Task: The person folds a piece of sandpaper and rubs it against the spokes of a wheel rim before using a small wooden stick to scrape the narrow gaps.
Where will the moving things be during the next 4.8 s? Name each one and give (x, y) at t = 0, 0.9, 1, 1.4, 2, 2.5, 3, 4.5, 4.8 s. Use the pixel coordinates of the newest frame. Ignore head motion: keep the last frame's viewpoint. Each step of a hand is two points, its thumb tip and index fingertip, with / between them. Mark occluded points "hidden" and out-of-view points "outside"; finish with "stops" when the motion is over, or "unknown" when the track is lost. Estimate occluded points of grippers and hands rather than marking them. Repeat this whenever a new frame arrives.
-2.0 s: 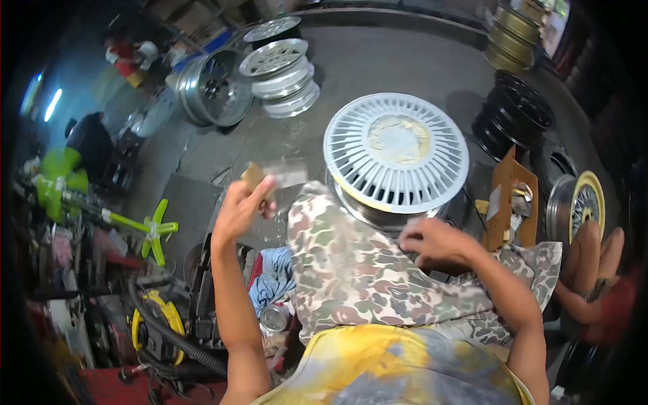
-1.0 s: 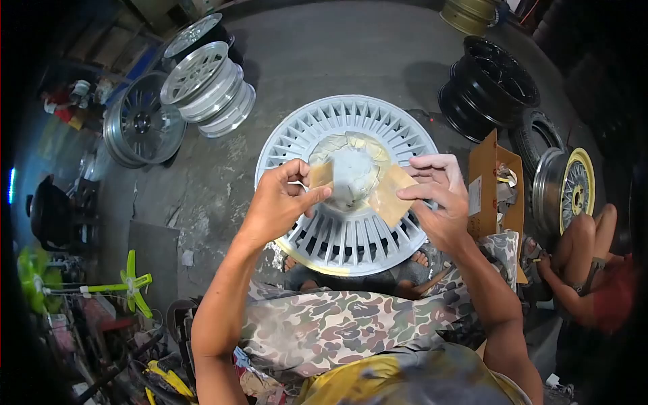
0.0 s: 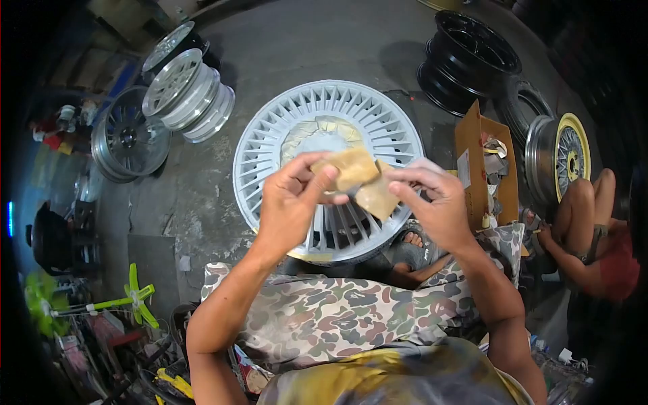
tan and white sandpaper: (362, 179) (370, 184) (375, 189) (365, 201) (369, 194) (367, 201) (363, 224) (359, 237) (353, 240)
left hand: (335, 169)/(339, 156) (353, 192)/(360, 173) (355, 196)/(362, 176) (348, 199)/(352, 199) (350, 188)/(362, 193) (352, 197)/(356, 186) (347, 213)/(351, 195) (352, 229)/(355, 219) (348, 225)/(351, 217)
right hand: (394, 188)/(390, 169) (386, 177)/(387, 164) (379, 195)/(375, 177) (390, 206)/(368, 206) (392, 182)/(391, 172) (391, 191)/(383, 174) (383, 214)/(373, 200) (369, 236)/(366, 222) (365, 230)/(364, 221)

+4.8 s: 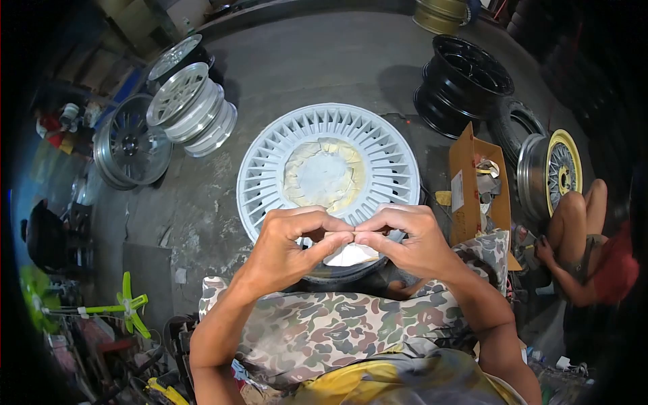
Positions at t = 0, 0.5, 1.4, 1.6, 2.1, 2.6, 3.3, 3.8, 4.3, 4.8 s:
tan and white sandpaper: (348, 251) (344, 259) (338, 236) (336, 231) (335, 217) (319, 102) (316, 111) (317, 112) (311, 114) (309, 118)
left hand: (344, 237)/(347, 230) (347, 249)/(344, 259) (338, 238)/(342, 233) (336, 238)/(339, 229) (324, 218)/(333, 217) (306, 201)/(303, 201) (298, 214)/(294, 214) (300, 218)/(295, 216) (299, 221)/(294, 218) (293, 220)/(288, 218)
right hand: (360, 242)/(359, 234) (359, 253)/(357, 243) (359, 242)/(352, 227) (360, 235)/(353, 222) (358, 231)/(334, 213) (325, 96)/(326, 93) (318, 108)/(321, 106) (318, 103)/(322, 103) (311, 107)/(309, 106) (310, 108)/(316, 108)

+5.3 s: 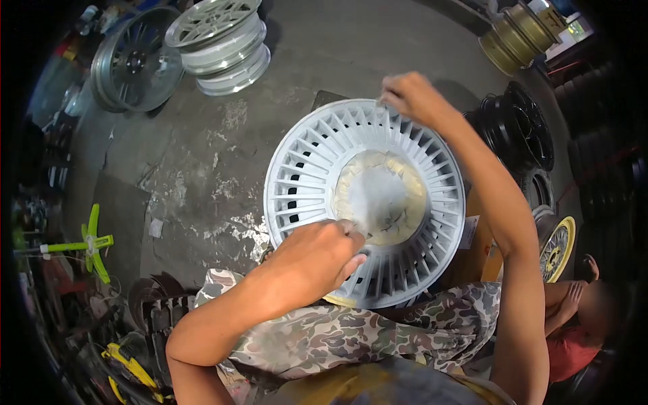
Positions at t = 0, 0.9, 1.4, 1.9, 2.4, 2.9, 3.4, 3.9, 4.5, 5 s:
tan and white sandpaper: (382, 100) (373, 117) (364, 109) (374, 101) (360, 115) (356, 110) (361, 116) (404, 119) (439, 123) (458, 258)
pale gray finned wheel rim with taped center: (368, 200) (368, 200) (368, 200) (368, 200) (368, 200) (368, 200) (368, 200) (368, 200) (377, 201) (369, 221)
left hand: (359, 259)/(350, 249) (358, 264)/(348, 254) (361, 260)/(350, 253) (361, 263)/(350, 254) (358, 261)/(346, 254) (360, 264)/(349, 255) (359, 260)/(351, 251) (331, 215)/(323, 205) (287, 214)/(284, 229) (309, 124)/(305, 120)
right hand: (387, 97)/(390, 96) (381, 105)/(384, 106) (369, 109)/(373, 109) (378, 100)/(381, 98) (363, 108)/(368, 108) (361, 104)/(362, 102) (365, 112)/(365, 107) (344, 114)/(348, 112) (445, 127)/(446, 131) (462, 266)/(454, 268)

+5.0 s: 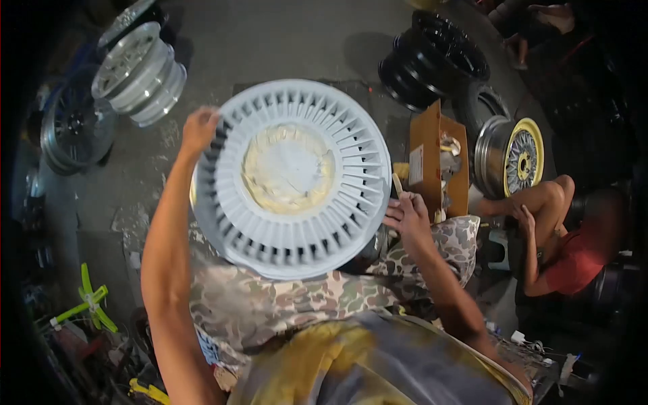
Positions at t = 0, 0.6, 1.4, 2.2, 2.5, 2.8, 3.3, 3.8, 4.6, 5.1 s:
tan and white sandpaper: (398, 185) (376, 187) (377, 187) (379, 190) (375, 191) (363, 213) (364, 212) (359, 194) (353, 156) (322, 188)
pale gray finned wheel rim with taped center: (291, 177) (288, 179) (288, 179) (288, 179) (289, 179) (290, 178) (289, 178) (288, 178) (283, 172) (268, 163)
left hand: (218, 114)/(216, 112) (246, 120)/(235, 112) (253, 125)/(238, 123) (246, 122)/(236, 123) (243, 120)/(236, 122) (246, 119)/(237, 119) (239, 120)/(233, 119) (235, 124)/(229, 122) (202, 173)/(200, 188) (199, 122)/(183, 114)
right hand: (404, 192)/(399, 197) (384, 181)/(387, 177) (392, 192)/(380, 186) (382, 193)/(388, 190) (382, 194)/(383, 189) (378, 221)/(367, 215) (377, 220)/(377, 219) (381, 202)/(365, 192) (365, 161)/(369, 155) (337, 187)/(336, 184)

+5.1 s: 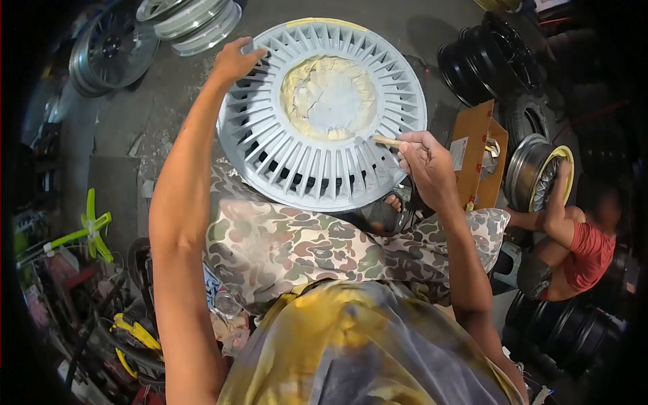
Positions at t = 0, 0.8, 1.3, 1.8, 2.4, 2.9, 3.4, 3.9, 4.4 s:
tan and white sandpaper: (387, 142) (419, 131) (414, 146) (412, 144) (410, 100) (406, 120) (366, 190) (359, 185) (358, 185)
pale gray finned wheel rim with taped center: (324, 109) (308, 112) (308, 112) (308, 112) (326, 106) (338, 107) stops
left hand: (265, 51)/(247, 41) (416, 132)/(406, 132) (391, 148)/(388, 150) (391, 149)/(393, 138) (233, 78)/(214, 80) (253, 72)/(236, 74) (261, 60)/(253, 57) (276, 74)/(262, 67) (267, 80)/(263, 76)
right hand: (404, 144)/(400, 142) (428, 133)/(421, 125) (405, 153)/(400, 133) (407, 149)/(403, 137) (419, 108)/(421, 109) (412, 132)/(417, 132) (379, 197)/(378, 189) (375, 191)/(372, 188) (374, 191)/(372, 188)

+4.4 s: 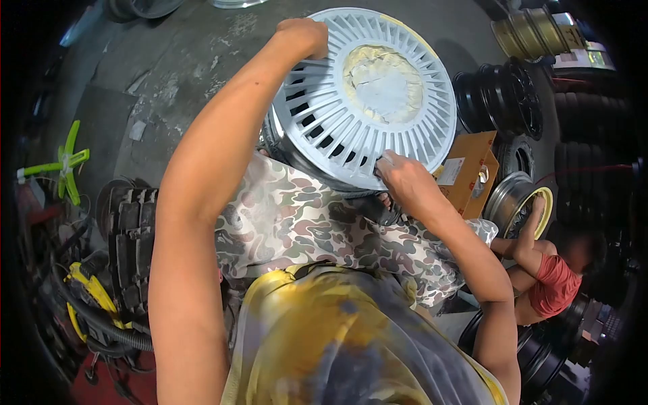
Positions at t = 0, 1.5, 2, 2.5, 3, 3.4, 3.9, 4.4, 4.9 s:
tan and white sandpaper: (378, 170) (362, 171) (350, 163) (353, 164) (335, 156) (348, 162) (408, 167) (403, 166) (400, 167)
left hand: (316, 47)/(309, 43) (311, 46)/(313, 43) (316, 42)/(318, 34) (314, 46)/(314, 35) (316, 34)/(317, 26) (323, 54)/(323, 57) (325, 182)/(338, 159) (328, 171)/(338, 156) (333, 172)/(333, 159)
right hand: (392, 180)/(390, 177) (379, 168)/(380, 172) (356, 167)/(364, 166) (356, 171)/(365, 174) (336, 155)/(346, 155) (363, 155)/(360, 158) (416, 176)/(415, 168) (412, 182)/(411, 178) (409, 173)/(409, 172)

